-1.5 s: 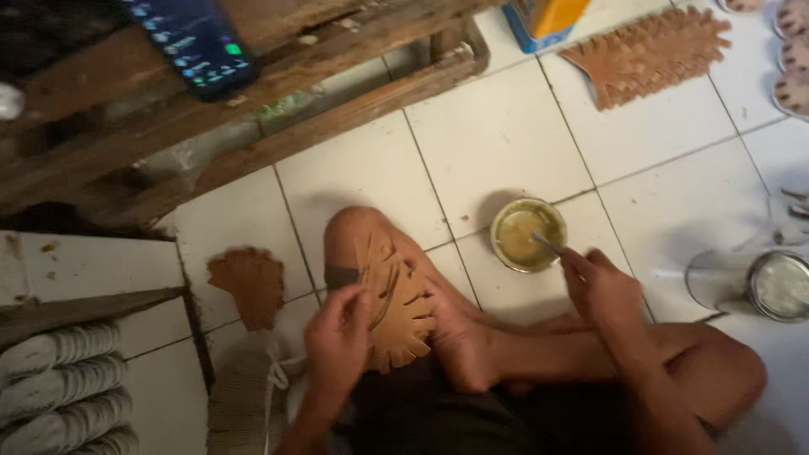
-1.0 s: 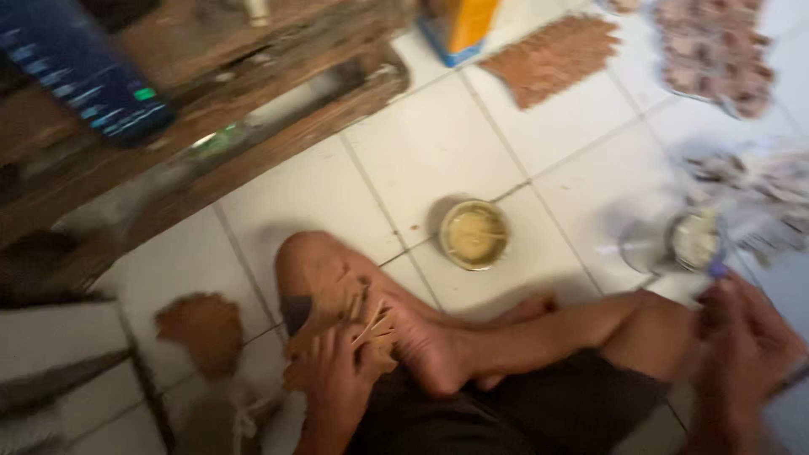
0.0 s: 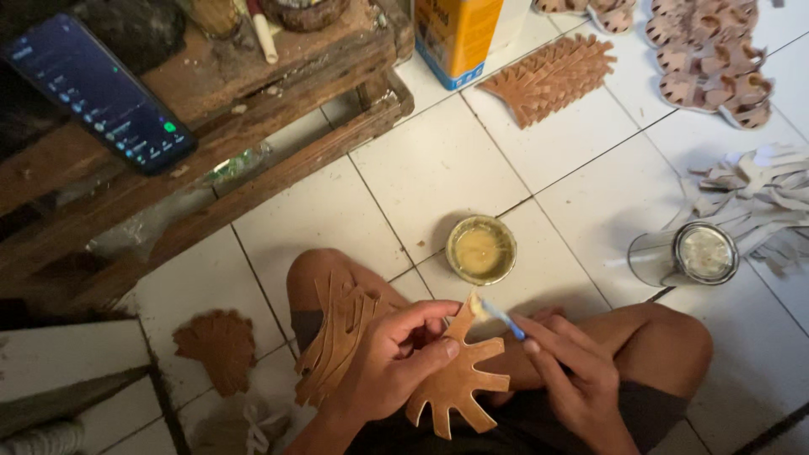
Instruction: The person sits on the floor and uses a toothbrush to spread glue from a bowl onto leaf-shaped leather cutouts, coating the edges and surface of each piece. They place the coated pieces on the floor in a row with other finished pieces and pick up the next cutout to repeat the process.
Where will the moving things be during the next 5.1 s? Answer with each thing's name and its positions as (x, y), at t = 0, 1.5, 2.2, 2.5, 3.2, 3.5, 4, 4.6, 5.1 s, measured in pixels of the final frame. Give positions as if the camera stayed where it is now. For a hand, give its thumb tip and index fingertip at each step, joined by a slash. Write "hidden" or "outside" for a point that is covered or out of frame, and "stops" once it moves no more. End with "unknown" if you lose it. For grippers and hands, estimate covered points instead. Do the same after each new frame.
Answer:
blue toothbrush: (508, 324) (537, 284) (525, 307) (521, 309) (533, 312) (538, 315) (544, 280) (520, 294) (515, 299)
tan leaf-shaped leather cutout: (455, 375) (464, 313) (451, 321) (451, 325) (441, 310) (441, 314) (434, 309) (440, 295) (433, 298)
left hand: (451, 349)/(458, 316) (467, 303)/(477, 281) (470, 318)/(477, 294) (469, 325)/(474, 302) (452, 302)/(453, 269) (451, 305)/(451, 280) (439, 308)/(442, 276) (437, 289)/(433, 253) (430, 292)/(424, 255)
right hand: (532, 340)/(525, 313) (554, 315)/(546, 288) (550, 329)/(545, 304) (554, 329)/(545, 302) (552, 338)/(547, 310) (552, 330)/(547, 306) (563, 308)/(555, 287) (542, 324)/(540, 299) (537, 325)/(530, 302)

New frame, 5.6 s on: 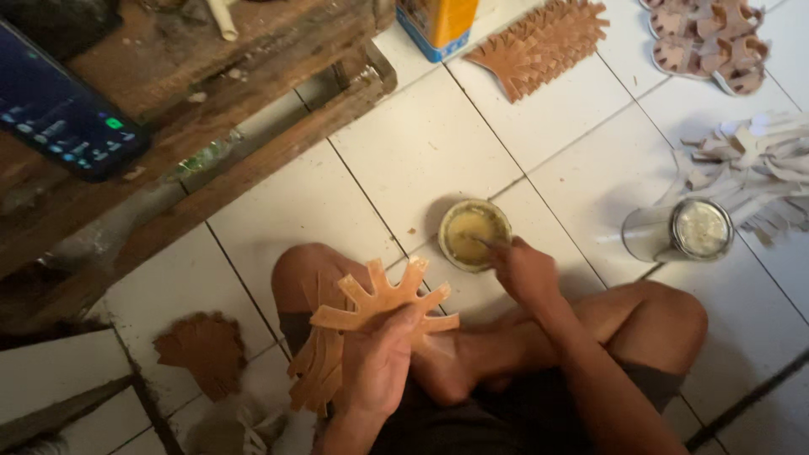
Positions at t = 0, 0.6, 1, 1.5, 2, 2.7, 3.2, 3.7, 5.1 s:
blue toothbrush: (488, 245) (543, 303) (516, 268) (568, 238) (555, 244) (517, 270) (568, 251) (536, 300) (544, 173)
tan leaf-shaped leather cutout: (386, 308) (441, 303) (441, 302) (411, 256) (434, 234) (432, 266) (416, 271) (417, 267) (481, 94)
left hand: (401, 317)/(401, 289) (451, 306)/(450, 274) (441, 299)/(451, 263) (416, 246)/(394, 213) (444, 225)/(445, 184) (427, 265)/(433, 233) (422, 277)/(432, 246) (434, 273)/(450, 255) (462, 109)/(465, 114)
right hand: (494, 257)/(488, 245) (558, 325)/(557, 299) (539, 301)/(535, 277) (572, 259)/(567, 241) (569, 278)/(569, 247) (535, 298)/(529, 272) (579, 282)/(573, 261) (550, 318)/(547, 293) (548, 189)/(549, 182)

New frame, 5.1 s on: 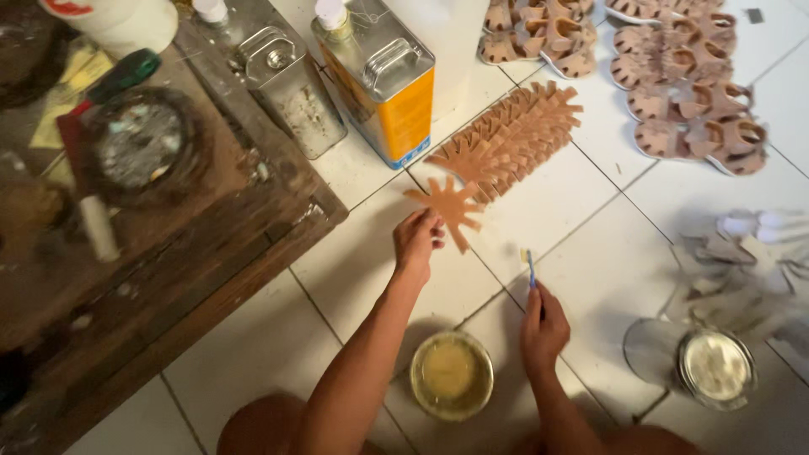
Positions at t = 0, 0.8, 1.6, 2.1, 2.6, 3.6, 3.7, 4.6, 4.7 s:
blue toothbrush: (531, 273) (526, 277) (523, 277) (524, 275) (479, 345) hidden hidden outside outside
tan leaf-shaped leather cutout: (447, 206) (453, 176) (454, 176) (460, 179) stops
left hand: (434, 210)/(439, 214) (442, 184)/(442, 193) (440, 183)/(442, 192) (381, 255)/(385, 258) outside outside outside outside outside
right hand: (537, 293)/(539, 283) (530, 295)/(531, 285) (528, 294)/(530, 284) (530, 294)/(531, 284) (495, 357)/(491, 341) unknown

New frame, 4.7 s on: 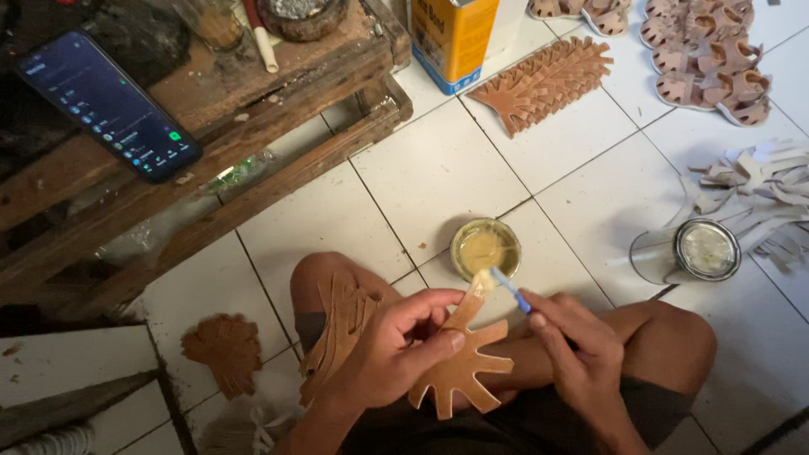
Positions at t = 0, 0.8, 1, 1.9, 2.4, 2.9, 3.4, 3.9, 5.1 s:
blue toothbrush: (513, 293) (550, 311) (531, 305) (528, 309) (597, 274) (545, 314) (561, 274) (536, 294) (539, 281)
tan leaf-shaped leather cutout: (456, 360) (461, 339) (467, 340) (459, 337) (443, 323) (446, 318) (446, 315) (434, 282) (443, 288)
left hand: (461, 342)/(468, 302) (469, 334)/(478, 304) (472, 334)/(480, 302) (469, 332)/(480, 311) (451, 320)/(443, 291) (460, 310)/(450, 293) (459, 309)/(446, 290) (447, 290)/(451, 263) (471, 299)/(466, 270)
right hand: (537, 322)/(531, 294) (572, 331)/(567, 302) (554, 332)/(550, 304) (551, 334)/(544, 304) (613, 305)/(607, 282) (563, 332)/(560, 304) (575, 299)/(562, 282) (552, 319)/(547, 293) (510, 297)/(510, 297)

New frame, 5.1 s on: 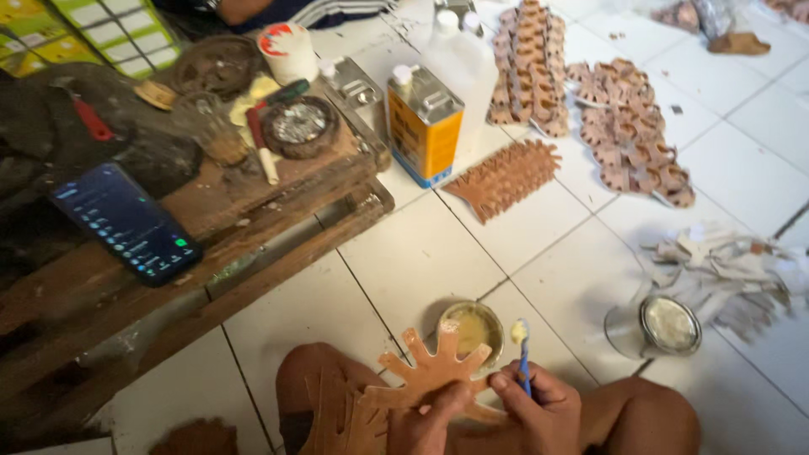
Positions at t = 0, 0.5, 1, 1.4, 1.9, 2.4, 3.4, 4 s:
blue toothbrush: (525, 361) (512, 354) (501, 363) (571, 360) (523, 379) (537, 348) (542, 297) (526, 285)
tan leaf-shaped leather cutout: (432, 375) (400, 337) (406, 347) (399, 332) (400, 337) (405, 333) (416, 286) (460, 199)
left hand: (461, 386)/(453, 354) (428, 351)/(430, 337) (429, 357)/(426, 330) (430, 353)/(424, 311) (437, 355)/(425, 316) (443, 354)/(452, 341) (415, 307)/(413, 302) (451, 213)/(452, 219)
right hand: (499, 380)/(499, 379) (531, 386)/(521, 358) (522, 388)/(513, 363) (587, 379)/(579, 359) (539, 399)/(534, 373) (554, 385)/(547, 361) (550, 314)/(543, 311) (532, 299)/(528, 302)

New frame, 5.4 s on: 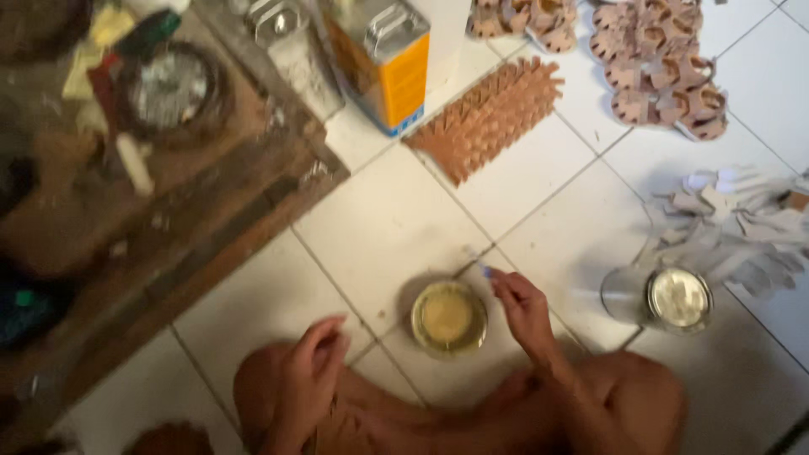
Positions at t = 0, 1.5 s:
blue toothbrush: (483, 267) (483, 453)
left hand: (343, 338)/(341, 321) outside/(424, 453)
right hand: (496, 282)/(490, 270) outside/(506, 449)

